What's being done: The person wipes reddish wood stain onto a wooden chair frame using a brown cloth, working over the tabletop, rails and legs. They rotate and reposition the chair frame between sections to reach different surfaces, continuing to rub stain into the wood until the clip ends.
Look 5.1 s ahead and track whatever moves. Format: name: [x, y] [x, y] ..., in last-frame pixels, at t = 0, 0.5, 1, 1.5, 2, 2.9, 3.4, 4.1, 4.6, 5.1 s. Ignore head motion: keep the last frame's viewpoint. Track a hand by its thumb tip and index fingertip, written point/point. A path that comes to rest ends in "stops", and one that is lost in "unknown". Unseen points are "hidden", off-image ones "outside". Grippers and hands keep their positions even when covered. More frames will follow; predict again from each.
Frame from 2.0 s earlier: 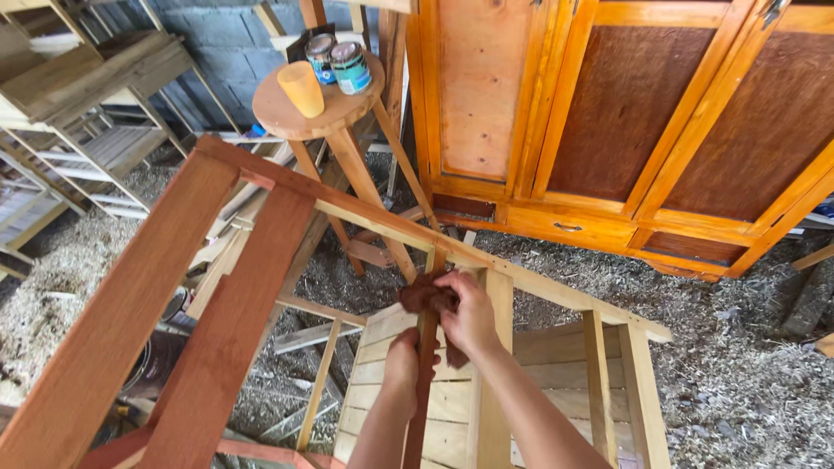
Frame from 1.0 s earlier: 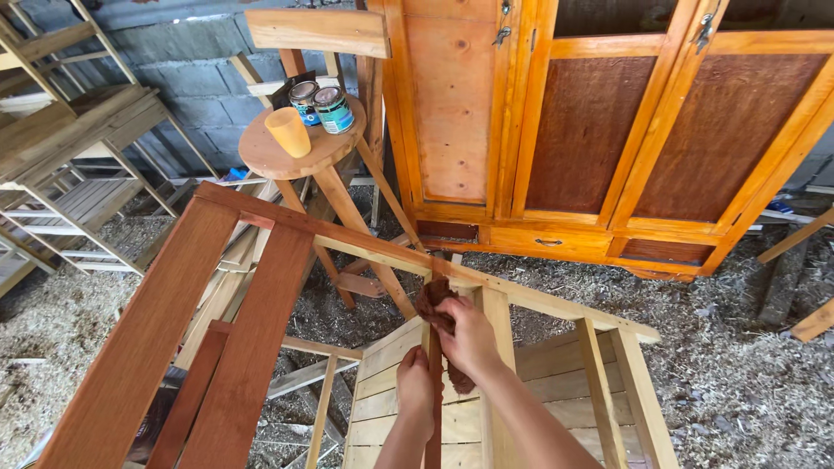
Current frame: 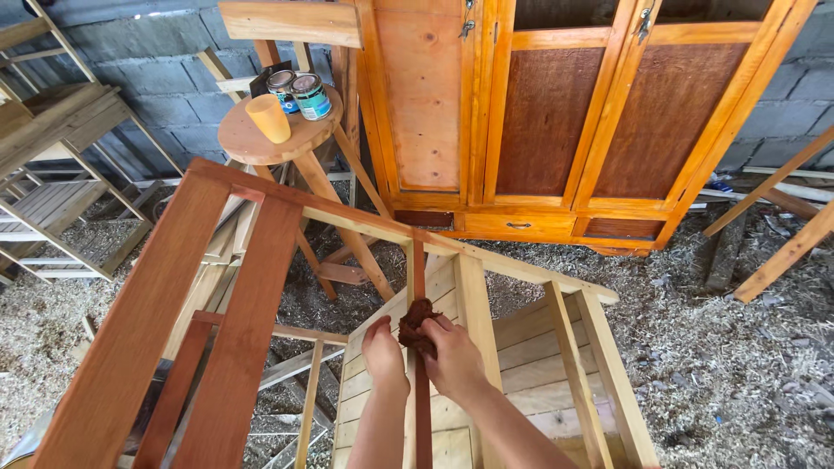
brown staining cloth: [417, 326] [428, 416] [452, 384] [432, 360] [469, 346] [467, 320] [472, 342] [434, 342] [421, 348] [398, 349]
left hand: [385, 327]/[390, 316] [391, 374]/[397, 343] [435, 362]/[429, 335] [396, 342]/[399, 347] [436, 323]/[423, 317] [411, 314]/[415, 288] [476, 324]/[456, 305] [395, 316]/[412, 313] [387, 353]/[386, 343] [343, 393]/[343, 363]
right hand: [425, 349]/[421, 333] [435, 444]/[436, 424] [453, 379]/[457, 334] [459, 358]/[455, 345] [486, 330]/[477, 289] [520, 308]/[530, 281] [486, 308]/[469, 309] [450, 296]/[417, 310] [433, 303]/[409, 316] [387, 342]/[380, 319]

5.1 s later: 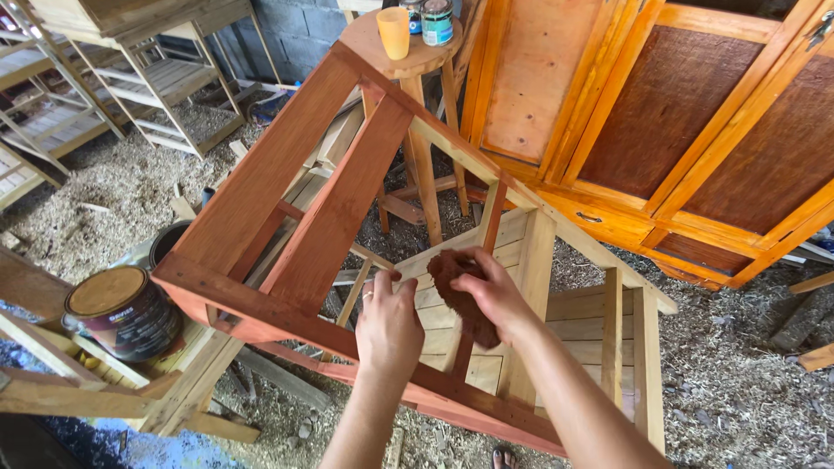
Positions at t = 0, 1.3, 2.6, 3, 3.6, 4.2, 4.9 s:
brown staining cloth: [461, 289] [462, 344] [458, 270] [461, 351] [466, 294] [470, 241] [460, 301]
left hand: [403, 308]/[410, 284] [422, 324]/[406, 304] [403, 307]/[403, 295] [420, 297]/[420, 278] [413, 298]/[412, 276] [419, 308]/[421, 291] [425, 307]/[428, 284]
right hand: [454, 279]/[450, 258] [474, 352]/[456, 343] [471, 282]/[468, 283] [470, 351]/[456, 346] [475, 351]/[431, 337] [500, 248]/[467, 257] [492, 324]/[475, 328]

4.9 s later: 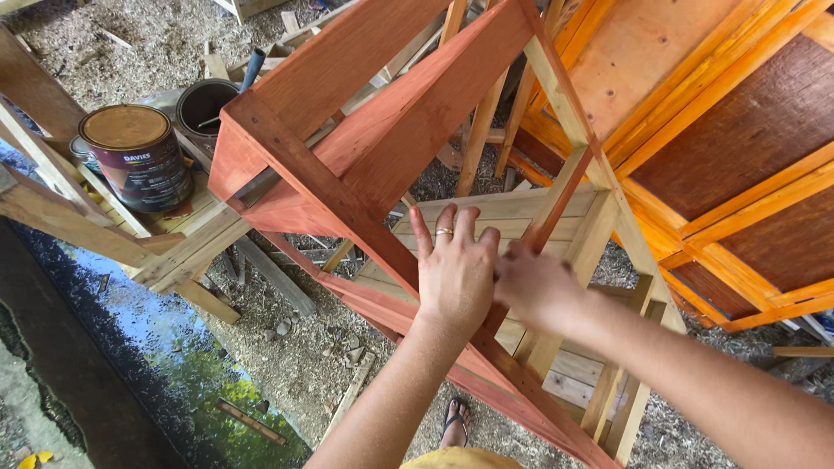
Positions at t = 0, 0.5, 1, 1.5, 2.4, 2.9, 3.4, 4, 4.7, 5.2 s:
brown staining cloth: [503, 270] [506, 240] [537, 192] [561, 253] [524, 204] [528, 196] [518, 213] [530, 188] [532, 185] [537, 181]
left hand: [475, 265]/[487, 243] [476, 272]/[484, 247] [472, 273]/[481, 249] [491, 246]/[491, 206] [524, 216]/[504, 197] [537, 201]/[518, 202] [519, 217]/[506, 210] [550, 186]/[538, 192] [552, 184]/[541, 190] [561, 183]/[554, 181]
right hand: [531, 303]/[509, 301] [542, 265]/[504, 240] [561, 209]/[535, 205] [580, 277]/[538, 236] [563, 210]/[568, 196] [555, 226]/[557, 211] [560, 230]/[564, 216] [554, 234]/[560, 222] [550, 239]/[557, 227] [549, 242]/[555, 230]

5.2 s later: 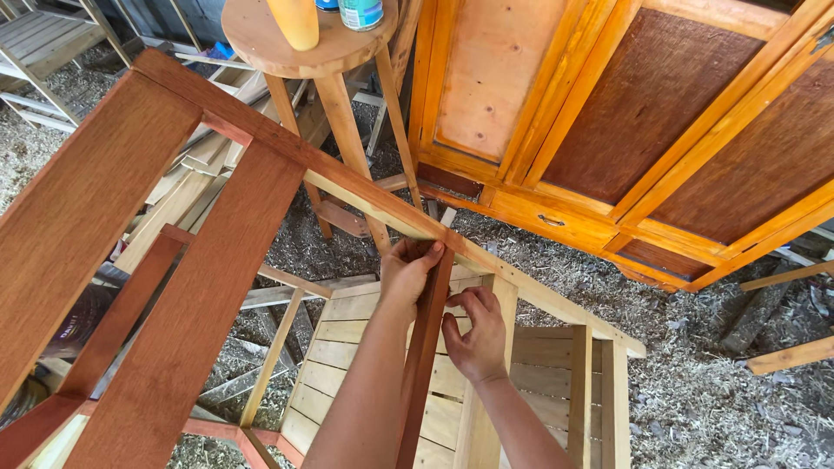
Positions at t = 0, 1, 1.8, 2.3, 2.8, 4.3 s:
left hand: [442, 245]/[436, 243] [437, 244]/[434, 241] [434, 258]/[431, 252] [439, 241]/[435, 236] [440, 251]/[438, 247] [429, 258]/[426, 254]

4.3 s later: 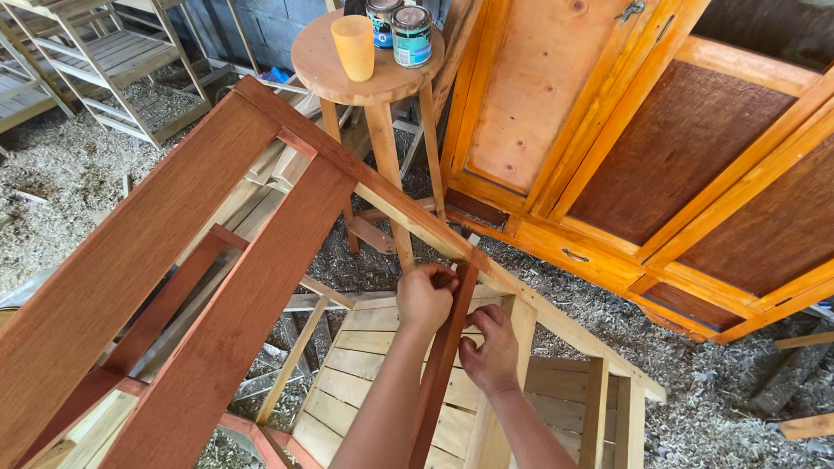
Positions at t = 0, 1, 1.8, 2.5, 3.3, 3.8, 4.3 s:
brown staining cloth: [442, 279] [431, 324] [392, 403] [402, 321] outside [461, 414] [378, 374]
left hand: [452, 281]/[450, 276] [440, 328]/[442, 320] [408, 405]/[411, 396] [414, 326]/[414, 317] [405, 443]/[412, 436] [408, 427]/[399, 403] [352, 422]/[340, 398]
right hand: [471, 340]/[470, 325] [469, 330]/[467, 318] [465, 326]/[461, 316] [456, 324]/[450, 313] [485, 382]/[480, 363] [456, 405]/[452, 369] [378, 384]/[378, 358]

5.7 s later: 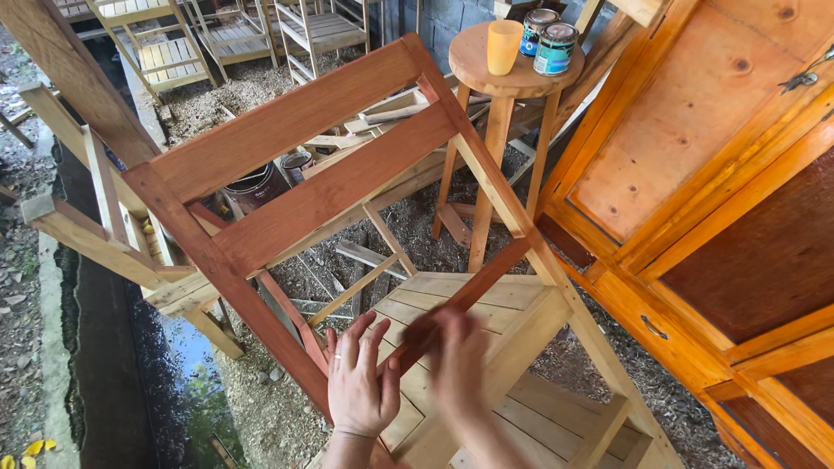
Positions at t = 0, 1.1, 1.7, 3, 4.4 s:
brown staining cloth: [430, 332] [553, 224] [506, 313] [312, 452] [359, 457]
left hand: [392, 358]/[382, 321] [355, 332]/[346, 305] [495, 354]/[471, 333] outside [318, 461]/[323, 441]
right hand: [443, 321]/[434, 317] [549, 214]/[550, 207] [534, 276]/[492, 281] [317, 442]/[303, 437] outside/[364, 463]

